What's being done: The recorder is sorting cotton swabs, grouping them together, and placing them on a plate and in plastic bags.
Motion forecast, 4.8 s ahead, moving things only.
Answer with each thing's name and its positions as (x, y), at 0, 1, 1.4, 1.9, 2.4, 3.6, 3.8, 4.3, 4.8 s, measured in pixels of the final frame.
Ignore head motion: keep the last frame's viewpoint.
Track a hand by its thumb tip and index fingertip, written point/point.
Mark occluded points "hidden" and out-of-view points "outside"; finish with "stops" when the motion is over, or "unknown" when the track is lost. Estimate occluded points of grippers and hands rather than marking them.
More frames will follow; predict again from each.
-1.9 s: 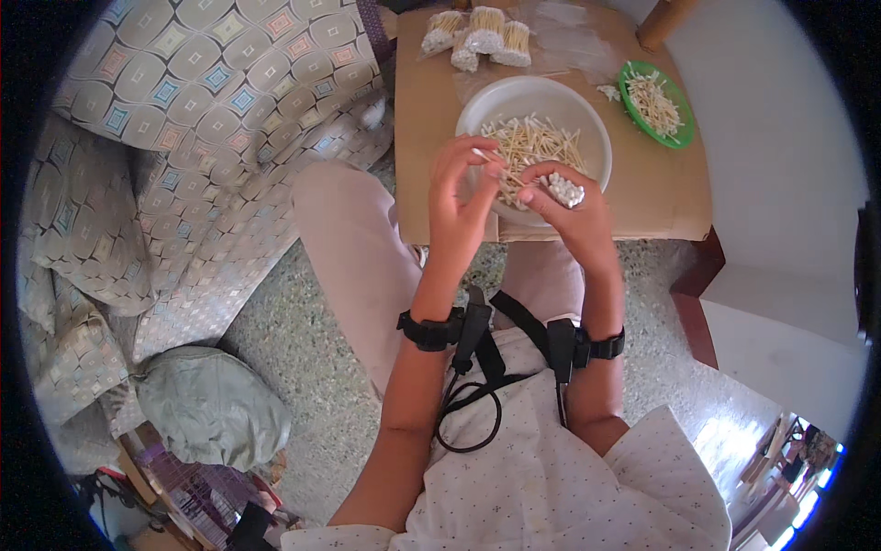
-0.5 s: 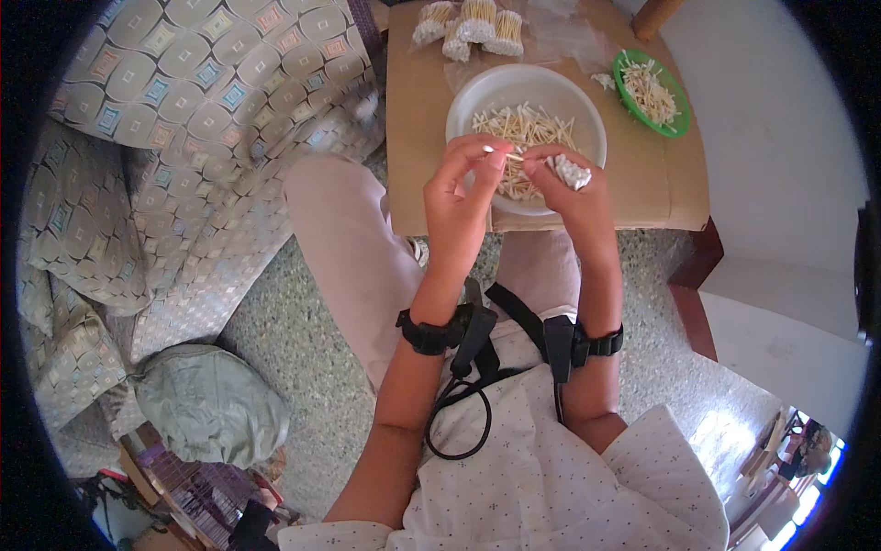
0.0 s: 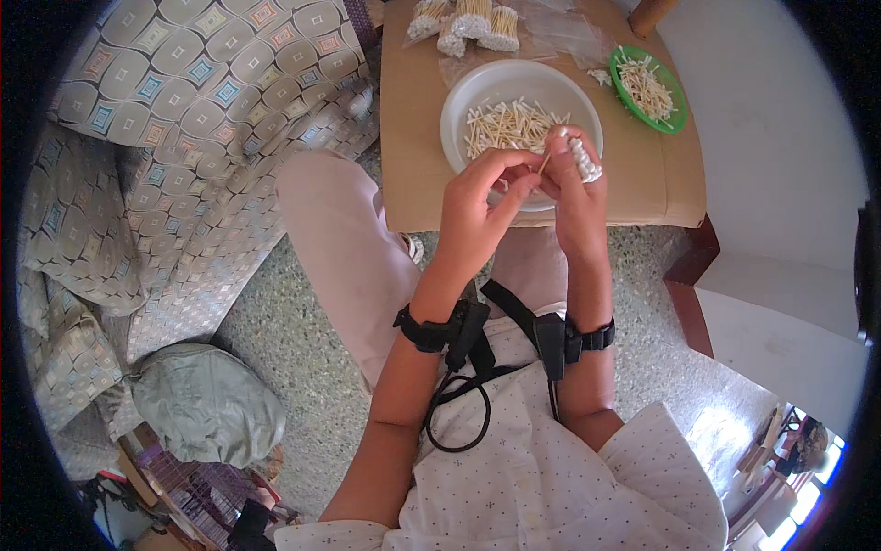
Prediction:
bundle of cotton swabs: (582, 161) (591, 185) (589, 176) (580, 159) (605, 166) (573, 165) (572, 165) (577, 167) (571, 180)
wooden cotton swab: hidden hidden (525, 145) (514, 127) (548, 166) (499, 138) (505, 139) (516, 138) (567, 180)
left hand: (529, 178)/(532, 162) (516, 170)/(521, 152) (507, 153)/(510, 139) (481, 127)/(480, 115) (534, 177)/(540, 167) (483, 146)/(482, 130) (487, 148)/(489, 136) (493, 146)/(495, 135) (537, 192)/(545, 180)
right hand: (550, 141)/(541, 141) (646, 145)/(610, 178) (608, 133)/(577, 149) (544, 141)/(544, 133) (570, 135)/(565, 134) (524, 147)/(526, 145) (530, 142)/(525, 140) (547, 136)/(530, 130) (630, 143)/(589, 156)

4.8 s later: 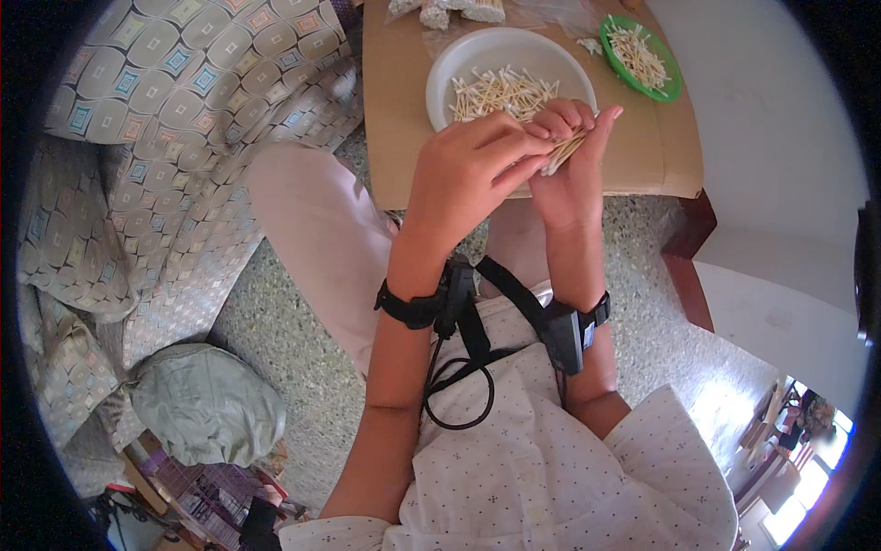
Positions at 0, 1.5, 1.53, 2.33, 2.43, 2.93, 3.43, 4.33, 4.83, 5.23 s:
bundle of cotton swabs: (566, 149) (578, 136) (580, 138) (585, 134) (571, 134) (569, 136) (595, 151) (590, 154) (589, 158) (578, 139)
wooden cotton swab: hidden (524, 79) (527, 81) (526, 105) (507, 103) (495, 103) (535, 123) hidden hidden hidden
left hand: (531, 160)/(539, 147) (489, 84)/(485, 73) (486, 85)/(485, 75) (507, 119)/(507, 115) (489, 106)/(490, 104) (475, 97)/(471, 93) (516, 132)/(519, 117) (505, 136)/(513, 120) (510, 135)/(516, 122) (497, 92)/(499, 81)
right hand: (626, 110)/(584, 123) (560, 103)/(544, 96) (560, 104)/(545, 95) (559, 104)/(544, 102) (539, 107)/(529, 110) (524, 115)/(519, 115) (558, 114)/(535, 124) (639, 115)/(604, 128) (617, 116)/(605, 112) (570, 102)/(549, 97)

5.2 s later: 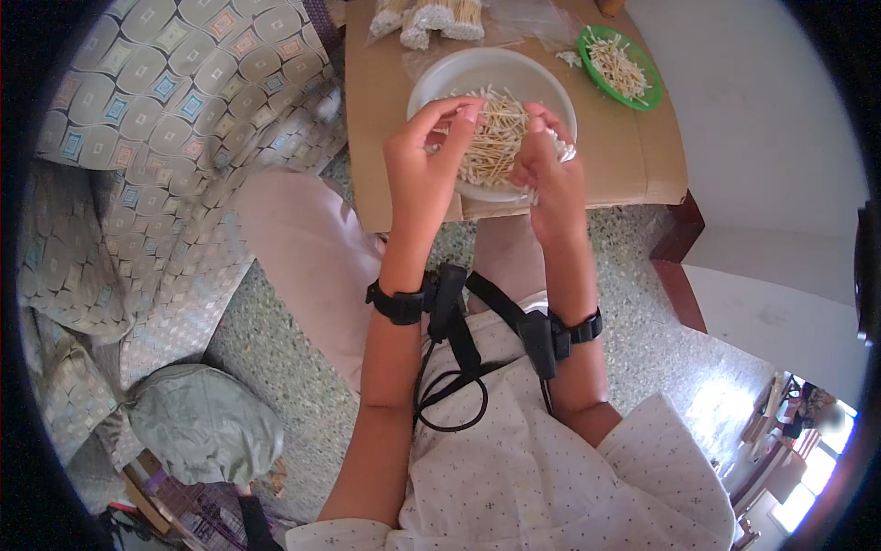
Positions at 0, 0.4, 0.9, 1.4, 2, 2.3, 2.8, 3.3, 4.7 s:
bundle of cotton swabs: (559, 154) (570, 151) (523, 163) (553, 158) (542, 162) (548, 174) (576, 187) (552, 179) (532, 174)
wooden cotton swab: (501, 113) (511, 133) (460, 129) (483, 132) hidden hidden hidden hidden hidden
wooden cotton swab: hidden hidden hidden hidden hidden hidden hidden (491, 116) (462, 127)
left hand: (476, 114)/(478, 101) (487, 144)/(492, 136) (453, 126)/(455, 119) (464, 136)/(469, 120) (506, 178)/(526, 166) (498, 165)/(510, 148) (486, 142)/(485, 135) (486, 136)/(487, 126) (463, 125)/(465, 114)
right hand: (549, 118)/(529, 113) (531, 124)/(525, 118) (480, 151)/(477, 146) (503, 140)/(501, 130) (573, 122)/(541, 142) (608, 133)/(570, 148) (606, 153)/(594, 134) (531, 147)/(525, 133) (498, 158)/(501, 149)

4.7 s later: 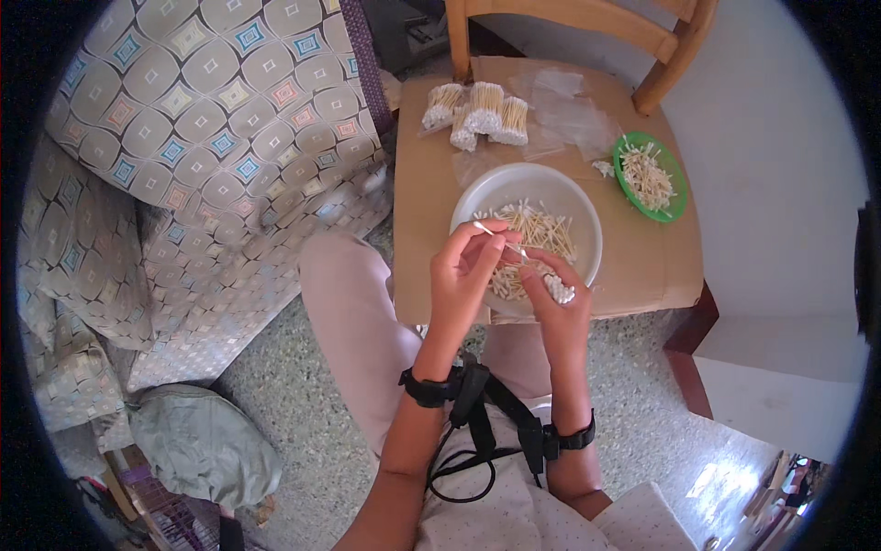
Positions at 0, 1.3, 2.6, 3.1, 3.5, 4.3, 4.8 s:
bundle of cotton swabs: (557, 288) (569, 289) (602, 304) (584, 310) (606, 290) (610, 291) (603, 287)
wooden cotton swab: (500, 238) (521, 254) hidden hidden hidden hidden hidden
wooden cotton swab: hidden hidden hidden hidden (561, 252) (553, 270) (557, 265)
left hand: (500, 239)/(504, 227) (514, 250)/(513, 248) (572, 320)/(571, 310) (528, 278)/(528, 262) (529, 271)/(532, 259) stops
right hand: (528, 271)/(532, 260) (539, 266)/(543, 258) (637, 262)/(605, 282) (615, 276)/(609, 259) (595, 265)/(584, 250) (578, 271)/(578, 274) (574, 264)/(572, 269)

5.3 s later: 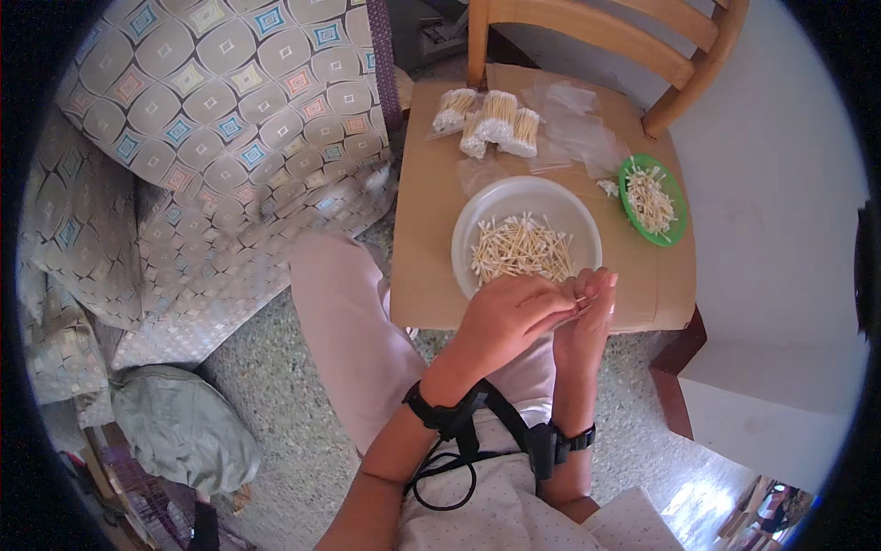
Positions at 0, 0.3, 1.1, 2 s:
bundle of cotton swabs: (580, 307) (582, 308) (577, 297) (597, 321)
left hand: (560, 319)/(567, 307) (565, 331)/(575, 316) (555, 316)/(559, 252) (517, 284)/(543, 256)
right hand: (607, 271)/(589, 295) (624, 276)/(594, 298) (567, 255)/(551, 257) (584, 300)/(589, 274)

